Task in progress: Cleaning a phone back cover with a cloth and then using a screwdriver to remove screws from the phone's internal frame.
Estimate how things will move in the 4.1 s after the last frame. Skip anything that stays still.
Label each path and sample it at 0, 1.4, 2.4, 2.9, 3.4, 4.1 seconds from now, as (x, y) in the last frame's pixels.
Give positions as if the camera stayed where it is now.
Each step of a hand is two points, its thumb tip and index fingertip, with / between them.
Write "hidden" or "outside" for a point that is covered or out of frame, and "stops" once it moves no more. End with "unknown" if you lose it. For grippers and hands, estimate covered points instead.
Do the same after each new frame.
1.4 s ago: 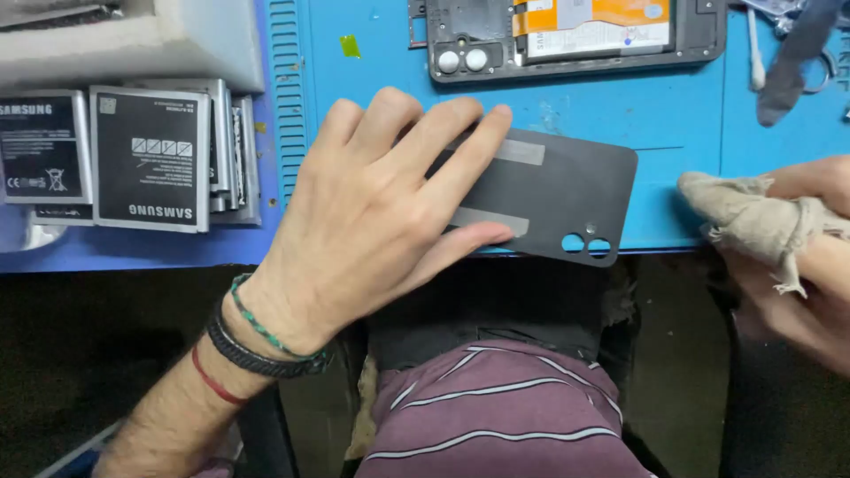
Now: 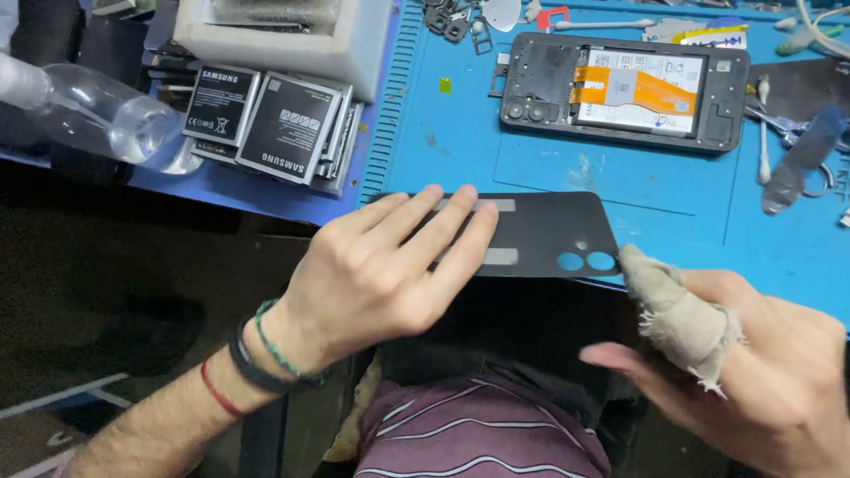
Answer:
black phone back cover: (502, 235) (421, 144) stops
beige cleaning cloth: (680, 319) (562, 370) (462, 354) (466, 357) (457, 350) (455, 355)
opened phone with exposed battery: (623, 92) (623, 92) (622, 105) (619, 232) stops
left hand: (478, 223)/(483, 215) (424, 350)/(452, 298) (444, 329)/(479, 322) (447, 335)/(481, 330) (433, 324)/(457, 321) (428, 321)/(449, 323)
right hand: (592, 358)/(626, 256) (522, 420)/(524, 409) (635, 177)/(649, 20) (629, 308)/(641, 159) (503, 97)/(501, 61) (486, 69)/(492, 63)

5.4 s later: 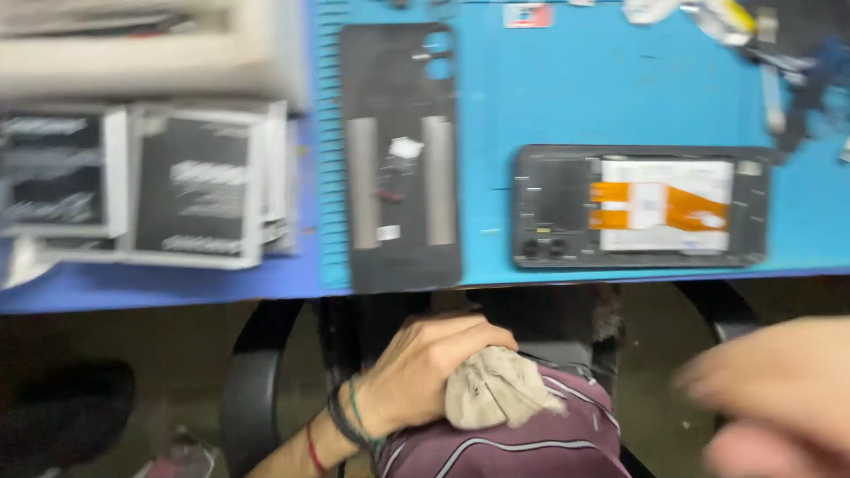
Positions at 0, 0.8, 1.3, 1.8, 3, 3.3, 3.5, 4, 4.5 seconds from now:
opened phone with exposed battery: (641, 207) (643, 194) (606, 202) (614, 200) (639, 203) (654, 207) (651, 206) (662, 204) (638, 199)
left hand: (499, 363)/(512, 345) (706, 262)/(753, 151) (689, 273)/(694, 158) (704, 257)/(671, 172) outside outside (839, 218)/outside (842, 203)/outside (701, 183)/(739, 187)

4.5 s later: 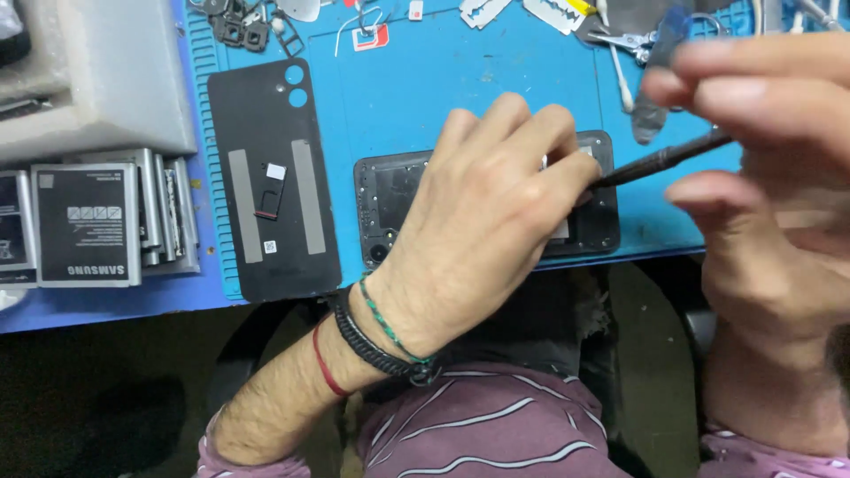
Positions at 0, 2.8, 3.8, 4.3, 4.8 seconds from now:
opened phone with exposed battery: (486, 200) (470, 208) (488, 205) (491, 201) (494, 212)
black precision screwdriver: (671, 157) hidden (674, 150) (697, 144) (753, 126)
left hand: (548, 179)/(570, 180) (322, 188)/(322, 168) (687, 173)/(685, 151) (668, 172)/(702, 110) (565, 170)/(587, 172)

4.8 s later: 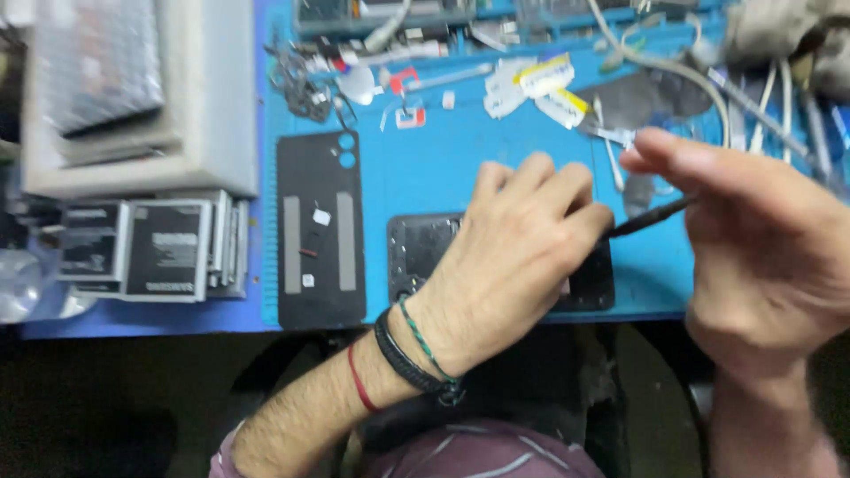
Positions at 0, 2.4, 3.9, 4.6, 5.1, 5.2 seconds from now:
opened phone with exposed battery: (501, 262) (480, 253) (501, 257) stops
black precision screwdriver: (664, 214) (697, 211) (679, 178) (672, 182) (669, 186) (665, 177)
left hand: (562, 233)/(578, 235) (323, 182)/(332, 205) (576, 219)/(579, 212) (568, 216)/(575, 213) (536, 220)/(570, 216) (544, 215)/(573, 211)
right hand: (690, 201)/(687, 160) (776, 185)/(719, 171) (714, 147)/(693, 135) (731, 153)/(705, 139) (709, 163)/(679, 143) (699, 162)/(662, 129)

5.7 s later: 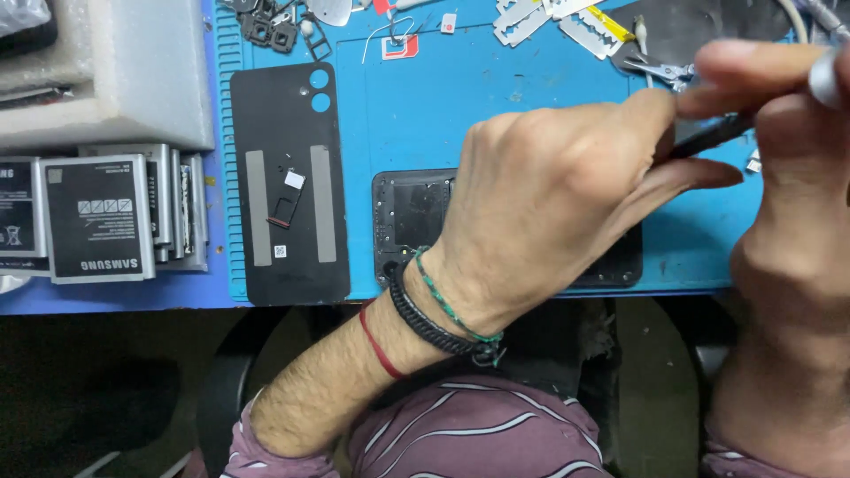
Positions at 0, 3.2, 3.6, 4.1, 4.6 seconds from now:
black precision screwdriver: (724, 130) (774, 223) (765, 207) (761, 219) (722, 208)
left hand: (718, 181)/(638, 136) (370, 178)/(337, 147) (586, 292)/(562, 193) (587, 285)/(564, 192) (748, 256)/(668, 215)
right hand: (795, 89)/(722, 66) (818, 204)/(798, 179) outside/(787, 175) (758, 269)/(802, 169) (797, 191)/(778, 143)

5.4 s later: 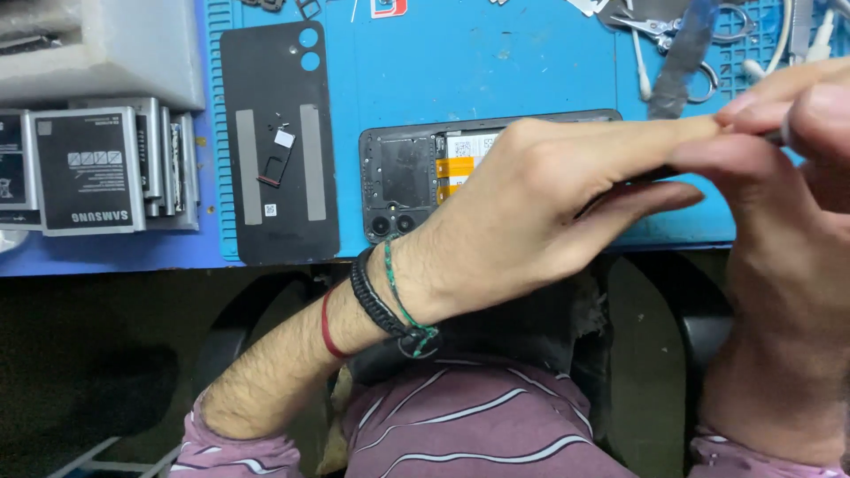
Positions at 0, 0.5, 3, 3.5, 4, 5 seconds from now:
black precision screwdriver: (677, 167) (699, 173) hidden hidden (752, 203) (730, 223)
left hand: (685, 199)/(720, 133) (590, 194)/(629, 127) (258, 75)/(278, 63) (203, 107)/(229, 121) (517, 261)/(490, 144) (691, 254)/(724, 193)
right hand: (699, 112)/(745, 145) (777, 145)/(758, 141) unknown

